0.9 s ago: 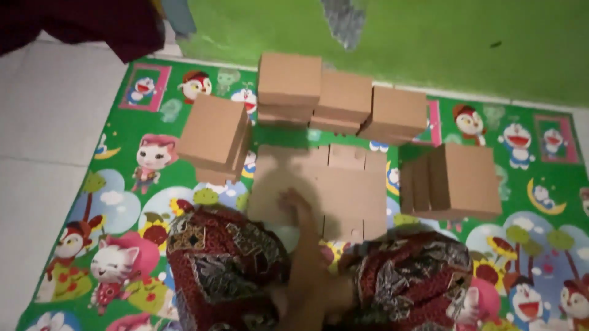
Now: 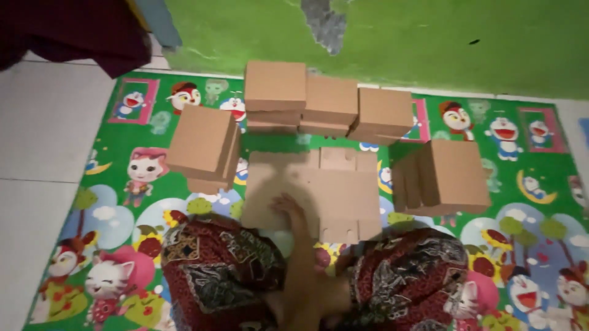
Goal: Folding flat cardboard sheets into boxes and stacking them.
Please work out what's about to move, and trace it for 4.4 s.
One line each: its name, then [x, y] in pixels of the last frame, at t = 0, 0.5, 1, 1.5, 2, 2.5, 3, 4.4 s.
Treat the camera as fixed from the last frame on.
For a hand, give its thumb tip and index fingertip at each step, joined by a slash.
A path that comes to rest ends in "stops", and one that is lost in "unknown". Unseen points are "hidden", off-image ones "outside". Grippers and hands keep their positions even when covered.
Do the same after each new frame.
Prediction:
left hand: [286, 199]/[282, 186] [288, 213]/[284, 200] [286, 211]/[282, 195] [290, 207]/[281, 195] [291, 206]/[283, 193] [290, 209]/[280, 197] [279, 215]/[277, 197] [289, 221]/[286, 197]
right hand: [279, 204]/[279, 195] [351, 217]/[375, 202] [353, 227]/[361, 214] [327, 228]/[330, 210] [331, 197]/[339, 175] [330, 188]/[335, 181] [338, 187]/[336, 164] [349, 198]/[358, 202]

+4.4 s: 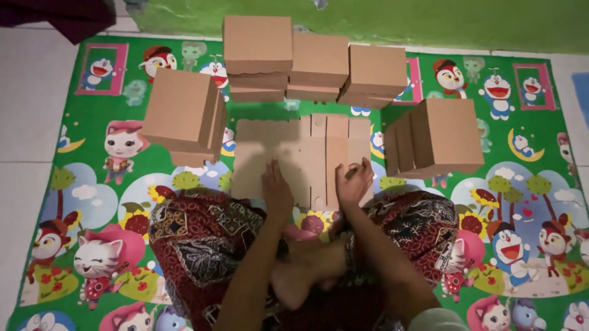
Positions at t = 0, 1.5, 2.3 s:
flat brown cardboard box sheet: [302, 162] [315, 165] [319, 158]
left hand: [280, 190]/[276, 166] [258, 181]/[246, 162] [253, 184]/[261, 147]
right hand: [340, 165]/[349, 168] [289, 174]/[296, 156] [289, 181]/[289, 148]

